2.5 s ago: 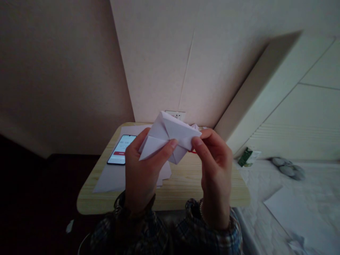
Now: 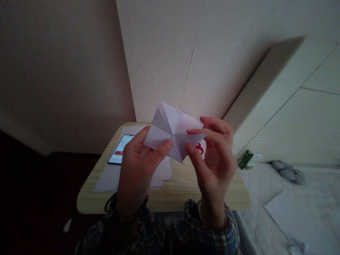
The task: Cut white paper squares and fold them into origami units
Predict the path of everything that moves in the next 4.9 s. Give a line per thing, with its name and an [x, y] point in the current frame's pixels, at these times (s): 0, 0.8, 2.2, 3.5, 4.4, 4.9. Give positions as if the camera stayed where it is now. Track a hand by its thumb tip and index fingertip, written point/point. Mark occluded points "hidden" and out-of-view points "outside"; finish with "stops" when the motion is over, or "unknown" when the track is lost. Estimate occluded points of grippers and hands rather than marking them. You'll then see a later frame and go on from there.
folded white origami paper: [173, 133] [176, 138] [180, 138] [190, 130] [192, 129] [194, 128]
left hand: [175, 138]/[169, 133] [176, 140]/[165, 127] [183, 143]/[168, 121] [192, 151]/[177, 128] [187, 148]/[179, 134] [190, 150]/[180, 141]
right hand: [188, 142]/[186, 137] [191, 150]/[177, 156] [175, 152]/[178, 145] [185, 144]/[190, 146] [187, 140]/[192, 145] [189, 138]/[189, 138]

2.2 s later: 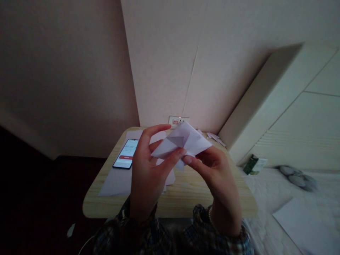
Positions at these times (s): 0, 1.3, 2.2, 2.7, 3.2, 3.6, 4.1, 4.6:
folded white origami paper: [183, 144] [192, 136] [193, 135] [196, 134] [202, 139] [197, 140] [194, 142] [190, 142]
left hand: [186, 149]/[171, 128] [194, 157]/[179, 134] [190, 153]/[181, 140] [192, 156]/[182, 147] [194, 157]/[190, 153] [192, 155]/[190, 149] [191, 156]/[186, 145] [189, 149]/[185, 142]
right hand: [178, 157]/[181, 150] [187, 149]/[192, 152] [190, 145]/[195, 150] [191, 144]/[191, 143] [189, 145]/[195, 143] [189, 146]/[194, 143] [188, 147]/[192, 141] [187, 147]/[186, 143]

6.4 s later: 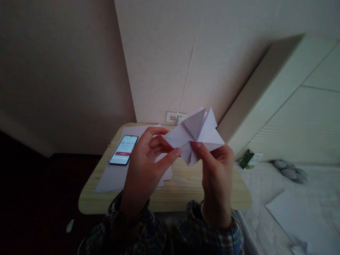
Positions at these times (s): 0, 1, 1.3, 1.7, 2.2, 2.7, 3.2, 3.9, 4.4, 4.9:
folded white origami paper: [194, 136] [176, 143] [175, 142] [176, 145] [172, 144] [172, 144] [174, 142] [176, 142] [178, 145] [179, 145]
left hand: [183, 148]/[171, 135] [177, 145]/[168, 133] [177, 146]/[165, 132] [182, 147]/[170, 132] [176, 143]/[161, 129] [178, 146]/[163, 132] [180, 143]/[166, 128] [181, 143]/[167, 128] [182, 147]/[169, 131] [184, 150]/[173, 132]
right hand: [190, 140]/[193, 130] [183, 146]/[191, 154] [186, 143]/[192, 155] [194, 139]/[193, 149] [187, 156]/[190, 136] [194, 145]/[195, 135] [197, 142]/[195, 133] [197, 149]/[192, 143] [198, 152]/[195, 149] [192, 151]/[193, 154]

